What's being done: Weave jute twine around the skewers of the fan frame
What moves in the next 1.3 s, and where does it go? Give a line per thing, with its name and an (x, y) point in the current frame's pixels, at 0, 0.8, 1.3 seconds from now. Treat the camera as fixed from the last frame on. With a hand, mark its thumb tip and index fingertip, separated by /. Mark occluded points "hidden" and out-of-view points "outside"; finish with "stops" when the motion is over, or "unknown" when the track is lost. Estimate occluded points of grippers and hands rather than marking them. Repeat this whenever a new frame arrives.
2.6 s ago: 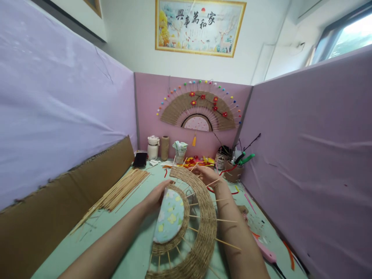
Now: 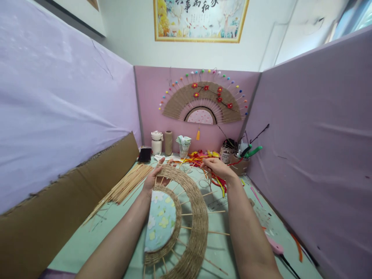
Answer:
woven jute fan frame: (178, 222) (172, 225) (171, 226)
loose length of jute twine: (205, 178) (200, 191) (200, 193)
left hand: (163, 166)/(164, 156) (149, 166)/(165, 164) (170, 170)/(178, 168)
right hand: (202, 159)/(201, 168) (195, 174)/(191, 181) (197, 171)/(191, 181)

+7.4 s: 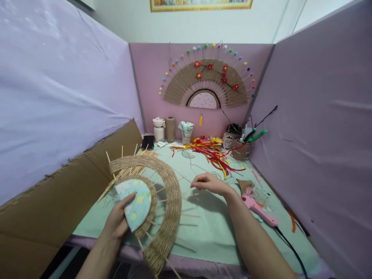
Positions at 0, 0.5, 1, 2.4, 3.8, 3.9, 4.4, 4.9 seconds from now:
woven jute fan frame: (150, 198) (171, 157) (166, 157) (161, 154) (164, 143) (164, 143) (161, 141) (126, 125)
loose length of jute twine: (191, 184) (214, 177) (211, 179) (199, 186) (205, 188) (204, 189) (201, 193) (189, 182)
left hand: (137, 197)/(140, 188) (163, 156)/(165, 150) (159, 157)/(160, 151) (154, 154)/(156, 149) (160, 145)/(159, 141) (161, 145)/(159, 141) (162, 144)/(157, 141) (153, 146)/(142, 140)
right hand: (194, 185)/(192, 188) (218, 154)/(208, 157) (207, 160)/(202, 163) (195, 170)/(192, 167) (214, 172)/(208, 172) (214, 172)/(206, 171) (198, 187)/(195, 180) (192, 187)/(188, 183)

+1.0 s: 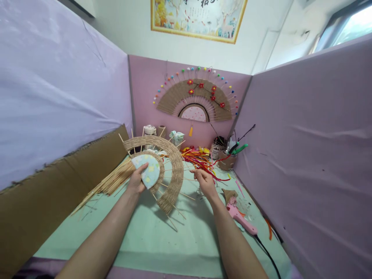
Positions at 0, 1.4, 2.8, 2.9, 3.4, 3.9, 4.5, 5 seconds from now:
woven jute fan frame: (156, 166) (151, 162) (154, 151) (155, 151) (152, 149) (120, 133) (150, 190) (160, 190)
loose length of jute twine: (199, 189) (187, 196) (193, 198) (192, 199) (188, 204) (178, 192) (195, 183) (189, 189)
left hand: (149, 165)/(150, 159) (143, 162)/(146, 157) (151, 153)/(150, 149) (151, 153)/(150, 149) (153, 152)/(148, 149) (145, 154)/(135, 148) (142, 181)/(144, 176) (156, 144)/(154, 142)
right hand: (196, 170)/(191, 173) (184, 180)/(181, 177) (202, 182)/(196, 182) (202, 182)/(194, 181) (186, 197)/(183, 190) (180, 197)/(176, 194) (198, 171)/(197, 172) (193, 199)/(186, 185)

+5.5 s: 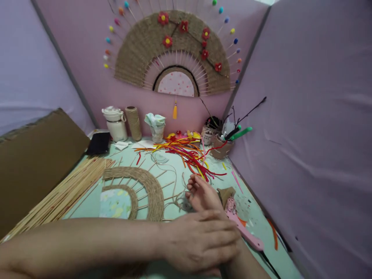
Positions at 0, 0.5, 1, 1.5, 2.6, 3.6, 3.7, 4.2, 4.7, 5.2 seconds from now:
spool of jute twine: (134, 123) (134, 123) (133, 126) (116, 136) (106, 143) (153, 209) (151, 210) (117, 145) (91, 129) (125, 148)
loose length of jute twine: (183, 201) (178, 198) (173, 200) (176, 200) stops
left hand: (222, 270)/(238, 245) (151, 132)/(154, 130) (135, 114)/(131, 116) (76, 130)/(76, 135) (59, 130)/(63, 136) (117, 162)/(115, 174) (120, 166)/(118, 179) (79, 135)/(83, 143) (43, 125)/(44, 133) (75, 131)/(77, 138)
right hand: (194, 175)/(191, 177) (181, 191)/(179, 184) (173, 197)/(171, 200) (176, 190)/(176, 184) (183, 134)/(186, 141) (137, 156)/(124, 159) (138, 158)/(125, 174) (167, 147)/(171, 151) (224, 134)/(227, 135) (160, 144)/(144, 156)

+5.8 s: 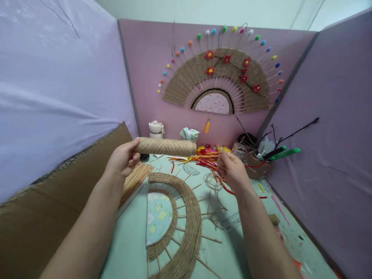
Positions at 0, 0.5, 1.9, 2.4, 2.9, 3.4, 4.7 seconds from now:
spool of jute twine: (166, 146) (162, 144) (166, 154) (156, 145) (168, 153) (169, 160) (177, 190)
left hand: (140, 140)/(139, 144) (140, 140)/(137, 144) (148, 144)/(147, 151) (133, 140)/(133, 144) (141, 141)/(140, 146) (144, 142)/(143, 148) (156, 154)/(155, 161)
right hand: (222, 150)/(225, 161) (258, 143)/(254, 157) (199, 164)/(203, 173) (276, 149)/(270, 158) (214, 158)/(209, 150) (210, 154)/(208, 161) (214, 158)/(212, 156)

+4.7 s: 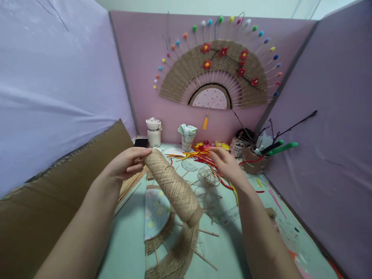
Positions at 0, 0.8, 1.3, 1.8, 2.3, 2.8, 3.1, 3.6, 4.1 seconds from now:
spool of jute twine: (173, 186) (161, 157) (150, 140) (164, 150) (166, 153) (153, 142) (155, 144) (155, 145) (158, 150)
left hand: (151, 150)/(151, 157) (136, 140)/(136, 145) (124, 136)/(121, 140) (136, 139)/(135, 143) (141, 145)/(138, 148) (136, 148)/(135, 148) (137, 148)/(135, 148) (134, 144)/(129, 148) (133, 144)/(132, 145)
right hand: (211, 153)/(208, 152) (220, 149)/(223, 159) (263, 144)/(261, 151) (187, 172)/(182, 160) (213, 146)/(213, 156) (224, 146)/(222, 158) (232, 142)/(230, 154) (251, 134)/(246, 148) (332, 158)/(315, 151)

